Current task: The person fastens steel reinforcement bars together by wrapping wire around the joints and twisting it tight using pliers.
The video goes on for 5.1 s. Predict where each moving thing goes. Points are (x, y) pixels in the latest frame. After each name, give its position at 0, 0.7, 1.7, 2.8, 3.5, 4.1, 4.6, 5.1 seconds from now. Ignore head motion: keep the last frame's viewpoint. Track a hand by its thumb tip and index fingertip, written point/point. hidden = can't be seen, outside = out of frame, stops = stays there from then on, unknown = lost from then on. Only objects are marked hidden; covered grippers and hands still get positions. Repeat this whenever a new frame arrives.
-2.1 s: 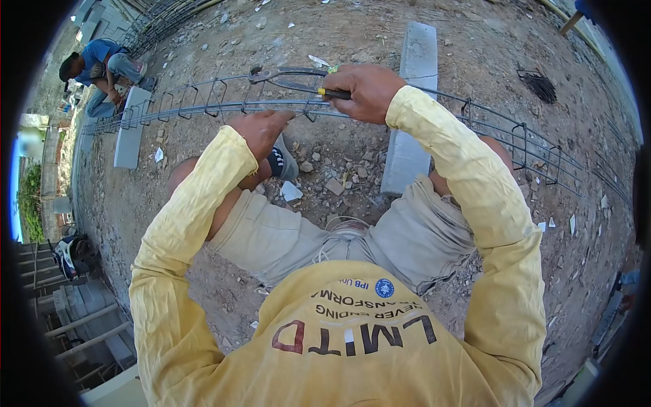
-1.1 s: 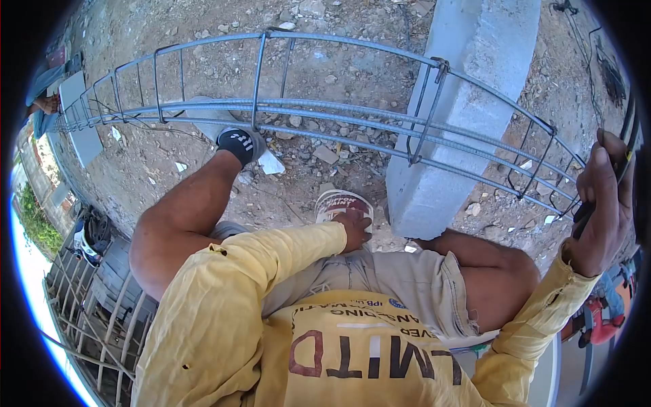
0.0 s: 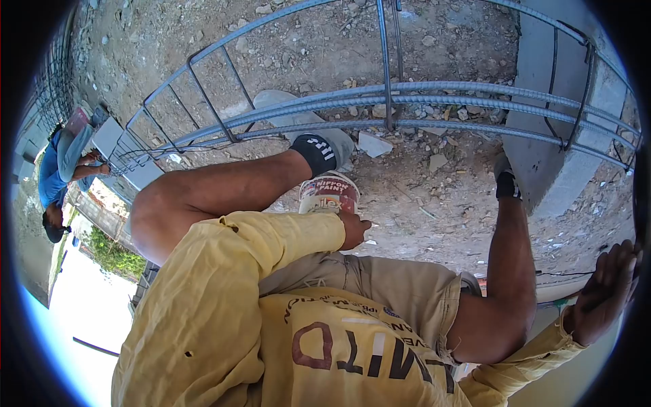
pliers with yellow and black handles: hidden hidden outside (333, 220) (319, 180) (123, 322) (198, 252) (205, 219)
white paint bucket: (330, 200) hidden hidden (317, 181) stops
thin tie wire: (216, 156) (216, 156) hidden hidden hidden (95, 130) (226, 177) (270, 190)
left hand: (353, 239)/(351, 233) (332, 212)/(345, 197) (255, 138)/(251, 127) (123, 181)/(128, 173) (150, 148)/(151, 146) (95, 198)/(89, 169) (187, 217)/(213, 202) (259, 211)/(262, 201)

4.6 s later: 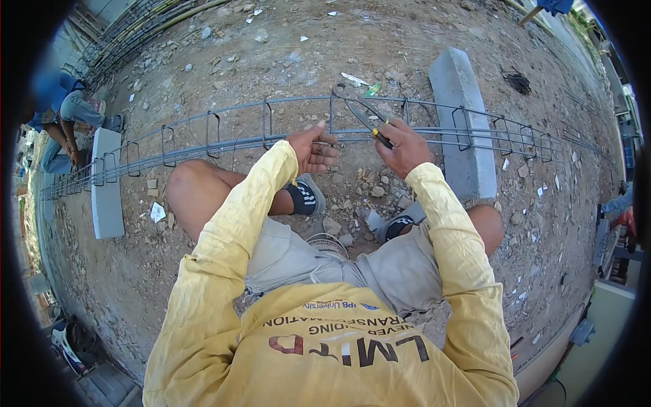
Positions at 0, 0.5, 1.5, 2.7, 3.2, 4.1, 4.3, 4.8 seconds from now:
pliers with yellow and black handles: (364, 116) (367, 114) (381, 109) (318, 117) (327, 114) (343, 124) (345, 131) (347, 148)
thin tie wire: (331, 146) (354, 159) (302, 147) (298, 155) (326, 146) (330, 149) stops
left hand: (326, 127)/(333, 140) (346, 170)/(342, 173) (272, 132)/(280, 138) (284, 136)/(288, 139) (325, 147)/(321, 152) (324, 152)/(323, 156) (326, 155)/(325, 159) (324, 148)/(326, 153)
right hand: (379, 143)/(381, 135) (379, 140)/(381, 133) (385, 137)/(387, 132) (341, 135)/(338, 130) (341, 139)/(341, 128) (337, 150)/(339, 143) (338, 157)/(338, 148) (339, 169)/(340, 159)

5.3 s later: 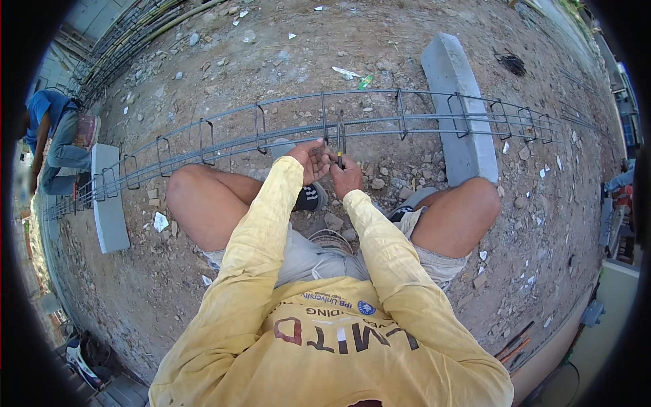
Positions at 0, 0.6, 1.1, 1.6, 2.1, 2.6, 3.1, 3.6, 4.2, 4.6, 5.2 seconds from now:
pliers with yellow and black handles: (340, 142) (336, 139) (342, 140) (339, 140) (333, 146) (338, 153) (335, 154) (338, 153) (341, 153) (355, 148) (355, 147)
left hand: (318, 142)/(325, 147) (315, 148)/(318, 152) (309, 132)/(323, 142) (322, 144)/(320, 145) (320, 142)/(315, 145) (319, 143)/(316, 145) (319, 144)/(315, 143) (321, 144)/(318, 145) (323, 136)/(318, 139) (326, 134)/(319, 139) (328, 137)/(326, 132)
right hand: (333, 165)/(332, 155) (335, 165)/(335, 156) (336, 165)/(336, 155) (335, 165)/(335, 155) (330, 171)/(328, 161) (329, 175)/(326, 170) (325, 177)/(321, 174) (330, 175)/(328, 172) (331, 175)/(329, 171) (338, 166)/(338, 161) (339, 164)/(338, 160)

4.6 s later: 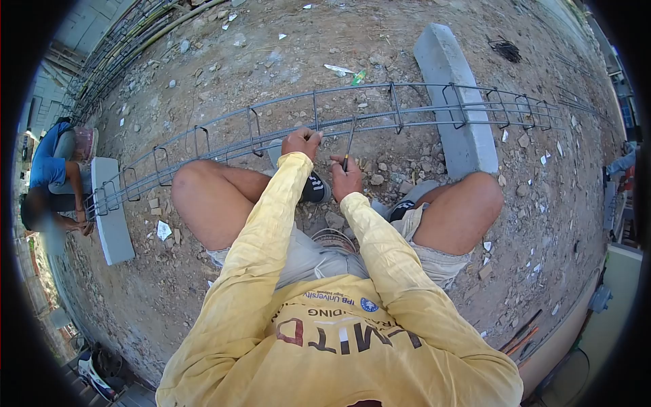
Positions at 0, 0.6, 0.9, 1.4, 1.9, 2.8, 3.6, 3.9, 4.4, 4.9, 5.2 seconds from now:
pliers with yellow and black handles: (350, 146) (350, 144) (350, 143) (353, 144) (352, 143) (349, 129) (348, 132) (350, 131) (354, 134) (350, 132) (342, 134)
left hand: (320, 134)/(314, 139) (322, 136)/(320, 132) (319, 139)/(323, 132) (318, 140)/(324, 132) (321, 141)/(326, 132) (307, 136)/(312, 135) (319, 133)/(322, 130) (319, 133)/(320, 129) (312, 136)/(312, 141) (319, 137)/(327, 145) (321, 139)/(328, 144)
right hand: (334, 165)/(334, 160) (335, 163)/(334, 159) (334, 162)/(334, 157) (337, 165)/(337, 159) (338, 164)/(338, 156) (334, 145)/(336, 140) (325, 143)/(326, 143) (326, 143)/(326, 144) (323, 146)/(321, 145) (326, 148)/(321, 146) (332, 152)/(328, 146)

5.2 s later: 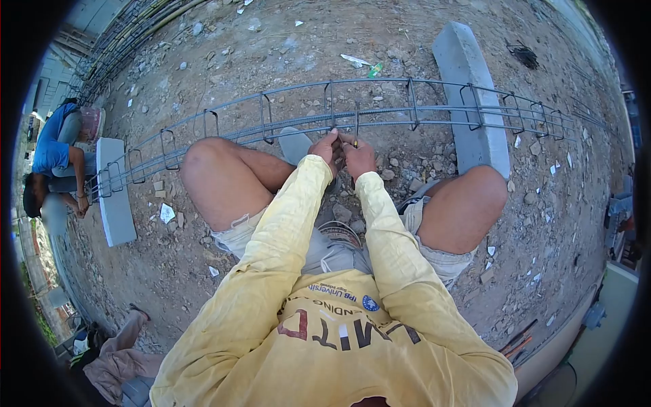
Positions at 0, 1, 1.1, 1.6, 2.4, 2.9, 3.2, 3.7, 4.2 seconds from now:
pliers with yellow and black handles: (357, 127) (364, 158) (361, 162) (352, 157) (351, 154) (354, 153) stops
left hand: (335, 130)/(341, 136) (339, 138)/(339, 133) (335, 139)/(337, 134) (330, 138)/(334, 135) (341, 140)/(338, 136) stops
right hand: (346, 144)/(342, 138) (358, 180)/(357, 164) (358, 183)/(357, 162) (355, 182)/(349, 161) (359, 174)/(354, 160) (364, 175)/(360, 158) (367, 172)/(362, 158) (357, 174)/(366, 150) (358, 172)/(363, 149)

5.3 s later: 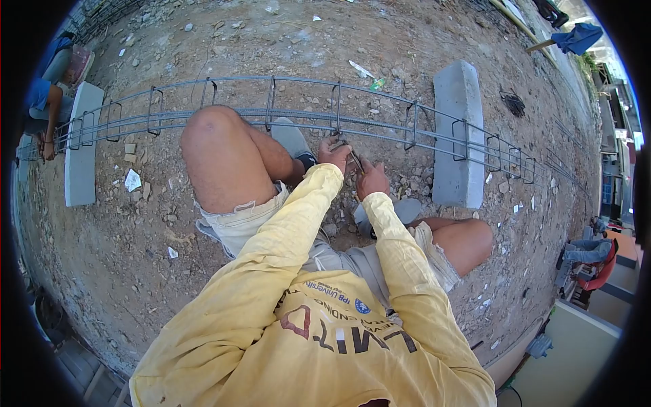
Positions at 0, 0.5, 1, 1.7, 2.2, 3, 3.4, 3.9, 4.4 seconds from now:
pliers with yellow and black handles: (356, 161) (355, 158) (359, 165) (357, 192) (362, 182) (362, 170) (362, 159) stops
left hand: (349, 147)/(336, 138) (348, 145)/(336, 138) (350, 146)/(338, 139) (356, 140)/(362, 152) (359, 142)/(354, 157) (358, 139)/(362, 148) (326, 127)/(333, 129) (336, 128)/(343, 127) (327, 132)/(339, 132)
right hand: (363, 175)/(363, 157) (363, 180)/(366, 156) (359, 168)/(371, 171) (347, 176)/(348, 188) (357, 188)/(365, 179) (367, 190)/(373, 178) (382, 186)/(384, 172) (387, 180)/(387, 167) (390, 178)/(389, 164)

